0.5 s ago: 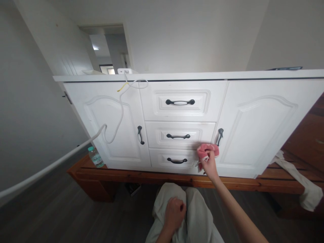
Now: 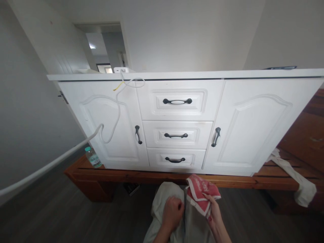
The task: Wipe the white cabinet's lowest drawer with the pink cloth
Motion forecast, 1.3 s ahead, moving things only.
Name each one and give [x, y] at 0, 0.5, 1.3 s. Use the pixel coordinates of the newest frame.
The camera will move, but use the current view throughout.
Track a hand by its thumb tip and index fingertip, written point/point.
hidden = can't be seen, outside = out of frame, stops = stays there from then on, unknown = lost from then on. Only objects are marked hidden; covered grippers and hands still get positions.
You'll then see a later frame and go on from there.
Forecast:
pink patterned cloth: [201, 192] [196, 200] hidden
left hand: [180, 203]/[182, 209] [181, 200]/[182, 208] [180, 167]/[179, 161]
right hand: [202, 195]/[205, 193] [197, 202]/[198, 202] unknown

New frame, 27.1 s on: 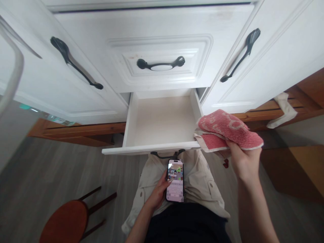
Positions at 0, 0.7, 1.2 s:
left hand: [173, 180]/[173, 167] [176, 185]/[173, 167] [182, 194]/[168, 162]

